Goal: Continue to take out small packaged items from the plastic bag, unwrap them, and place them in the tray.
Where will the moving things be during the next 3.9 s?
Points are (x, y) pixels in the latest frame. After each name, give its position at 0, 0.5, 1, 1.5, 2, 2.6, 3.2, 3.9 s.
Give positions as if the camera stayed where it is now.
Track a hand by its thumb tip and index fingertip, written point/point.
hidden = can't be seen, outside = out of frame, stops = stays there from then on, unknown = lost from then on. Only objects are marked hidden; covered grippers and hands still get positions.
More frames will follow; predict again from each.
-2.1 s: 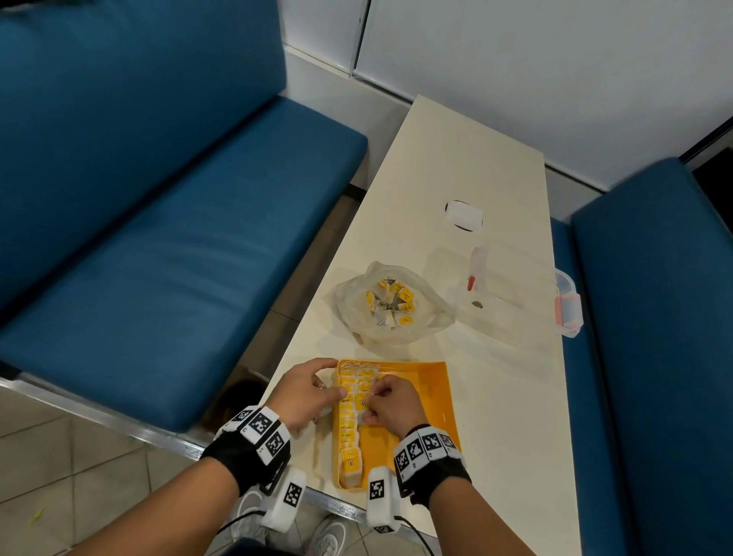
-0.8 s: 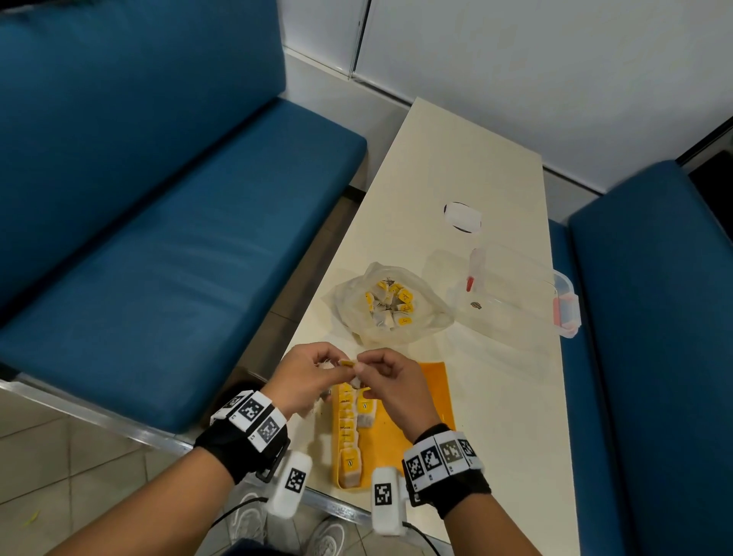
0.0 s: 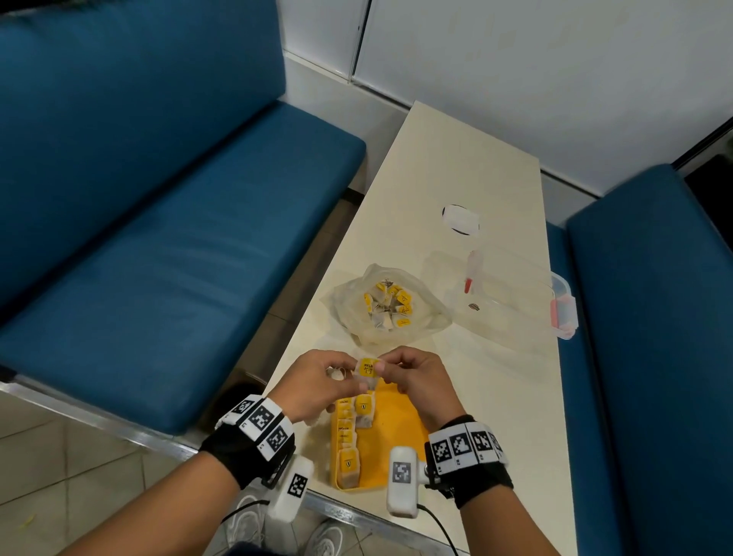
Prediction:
small bunch of tea bags: hidden hidden hidden hidden (319, 402) (310, 393) (316, 371) (329, 387)
tea bag with yellow tag: (366, 369) (372, 375) (369, 428) (363, 420) stops
tea bag with yellow tag: hidden hidden hidden hidden hidden (320, 373) (332, 360) (359, 346)
left hand: (369, 384)/(369, 369) (355, 378)/(356, 365) (346, 396)/(352, 359) (343, 398)/(349, 360) (337, 356)/(346, 356) (312, 329)/(339, 355) (321, 323)/(345, 341) (354, 365)/(355, 361)
right hand: (376, 365)/(378, 365) (381, 378)/(383, 378) (378, 432)/(379, 427) (371, 424)/(376, 415) (373, 402)/(371, 395) (328, 391)/(328, 376) (342, 359)/(345, 357) (369, 350)/(374, 349)

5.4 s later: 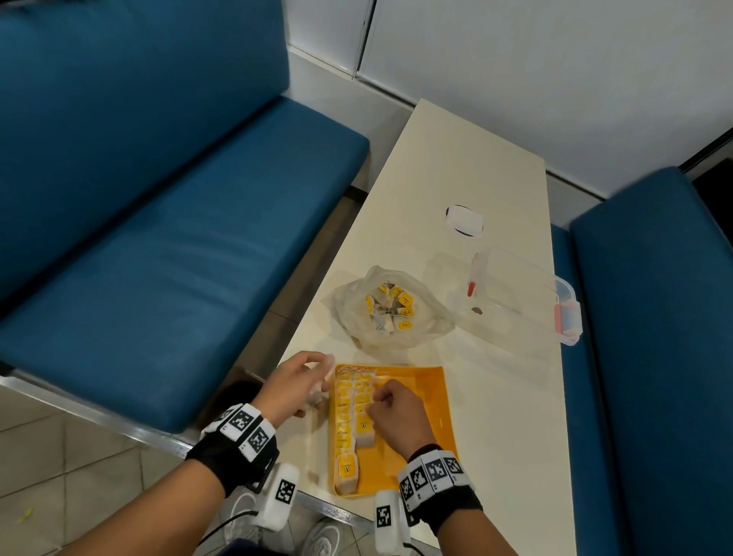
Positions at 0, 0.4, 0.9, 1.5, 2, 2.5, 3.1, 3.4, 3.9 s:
tea bag with yellow tag: hidden hidden (344, 381) (332, 379) (340, 371) (345, 364) (371, 439) (365, 442) (362, 437)
left hand: (333, 357)/(330, 359) (327, 356)/(340, 354) (342, 374)/(340, 379) (329, 381)/(336, 380) (320, 373)/(328, 347) (347, 367)/(341, 367) (342, 397)/(333, 358) (341, 399)/(338, 363) (341, 396)/(338, 364)
right hand: (371, 407)/(372, 400) (330, 377)/(333, 381) (354, 367)/(356, 363) (337, 372)/(336, 362) (340, 364)/(344, 362) (349, 364)/(350, 364) (379, 435)/(379, 431) (371, 439)/(373, 432) (367, 435)/(373, 424)

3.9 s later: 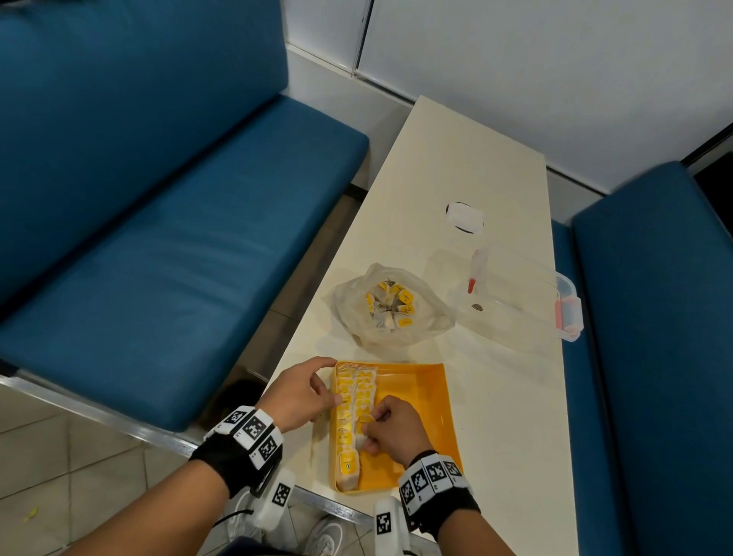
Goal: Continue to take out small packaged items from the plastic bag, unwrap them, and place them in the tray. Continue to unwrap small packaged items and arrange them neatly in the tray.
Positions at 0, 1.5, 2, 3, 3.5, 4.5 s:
tea bag with yellow tag: hidden (321, 383) (332, 362) (368, 446) stops
left hand: (341, 393)/(339, 362) (326, 380)/(337, 368) (342, 369)/(337, 369) (342, 401)/(337, 359) (342, 401)/(338, 360) (367, 300)/(366, 281)
right hand: (368, 432)/(375, 421) (334, 373)/(334, 369) (336, 370)/(339, 363) (373, 438)/(372, 438) (373, 441)/(368, 431) (437, 318)/(431, 317)

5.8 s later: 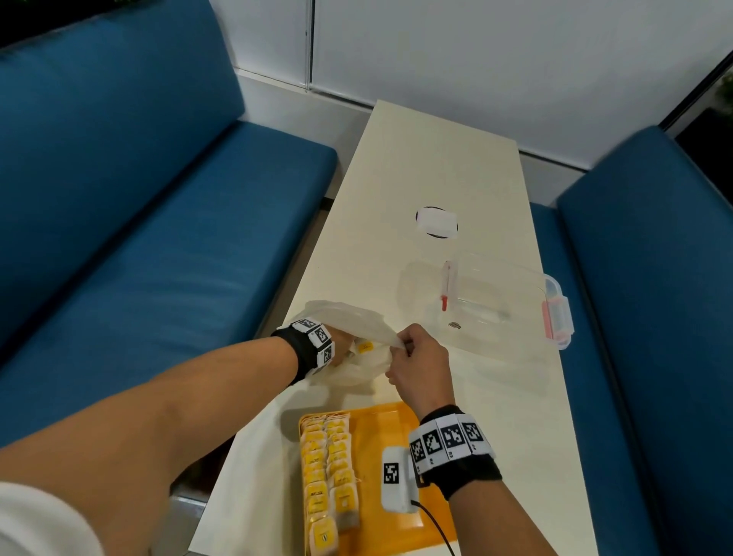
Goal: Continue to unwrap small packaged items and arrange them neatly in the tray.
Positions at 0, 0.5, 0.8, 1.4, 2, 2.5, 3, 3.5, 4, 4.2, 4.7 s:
translucent plastic bag of tea bags: (355, 342) (357, 337) (354, 338) (363, 333) (373, 336) (365, 335) stops
large bunch of tea bags: hidden hidden hidden hidden (378, 309) (394, 314) (349, 406) (301, 424) (286, 429) (283, 433) (267, 432)
left hand: (345, 354)/(343, 351) (351, 340)/(344, 339) (346, 340)/(347, 346) (364, 325)/(365, 334) (368, 307)/(388, 304) (393, 299)/(407, 283) (345, 400)/(358, 368) (298, 410)/(314, 396) (281, 388)/(309, 400) (282, 392)/(309, 404) (267, 391)/(288, 407)
right hand: (401, 352)/(393, 351) (405, 343)/(400, 345) (405, 348)/(400, 350) (415, 346)/(408, 342) (418, 342)/(422, 338) (424, 346)/(398, 360) (366, 376)/(349, 380) (310, 420)/(302, 411) (289, 439)/(279, 414) (282, 435)/(283, 405) (288, 437)/(268, 413)

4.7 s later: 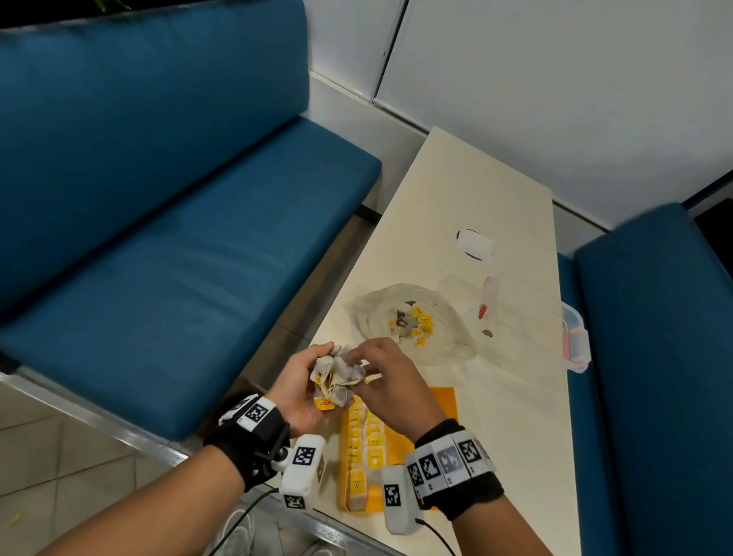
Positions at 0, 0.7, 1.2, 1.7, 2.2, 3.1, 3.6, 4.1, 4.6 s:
large bunch of tea bags: (336, 378) (332, 383) (320, 387) (326, 384) (345, 397) (349, 404) (348, 403) (353, 397) (358, 385)
tea bag with yellow tag: hidden (361, 387) (393, 378) (399, 447) (379, 480) (377, 480) (378, 476) (385, 472) (385, 472)
left hand: (337, 346)/(355, 362) (340, 352)/(354, 370) (325, 356)/(337, 367) (333, 355)/(344, 365) (353, 365)/(368, 379) (357, 370)/(368, 382) (357, 369)/(369, 381) (355, 361)/(375, 378) (350, 357)/(376, 369)
right hand: (354, 386)/(343, 362) (367, 385)/(372, 386) (391, 381)/(402, 381) (407, 451)/(412, 446) (388, 481)/(388, 474) (384, 488)/(394, 473) (381, 456)/(397, 450) (369, 417)/(371, 410) (363, 414)/(359, 411)

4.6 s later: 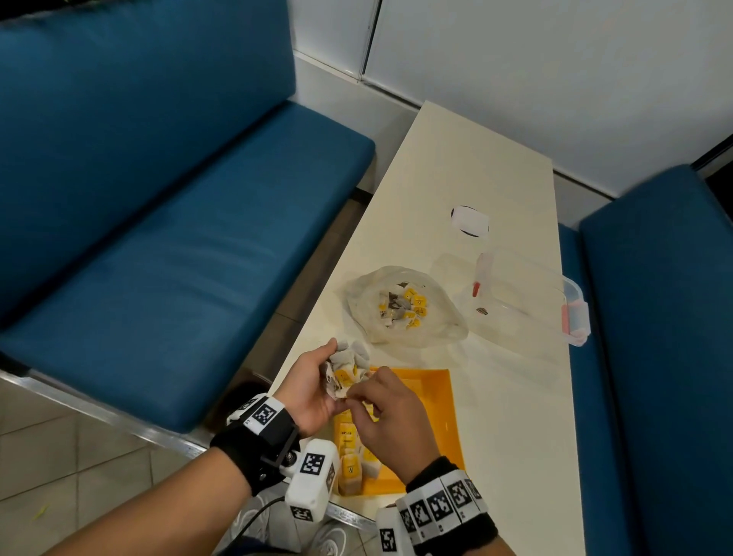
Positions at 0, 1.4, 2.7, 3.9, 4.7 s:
large bunch of tea bags: (346, 370) (348, 382) (344, 381) (346, 393) (346, 390)
tea bag with yellow tag: hidden (361, 386) (383, 462) (371, 461) (372, 463)
left hand: (337, 342)/(364, 354) (366, 366)/(370, 363) (360, 376)/(357, 362) (367, 386)/(364, 369) (370, 398)/(371, 371)
right hand: (349, 399)/(346, 396) (364, 412)/(365, 407) (388, 451)/(393, 447) (375, 457)/(379, 437) (362, 402)/(359, 382)

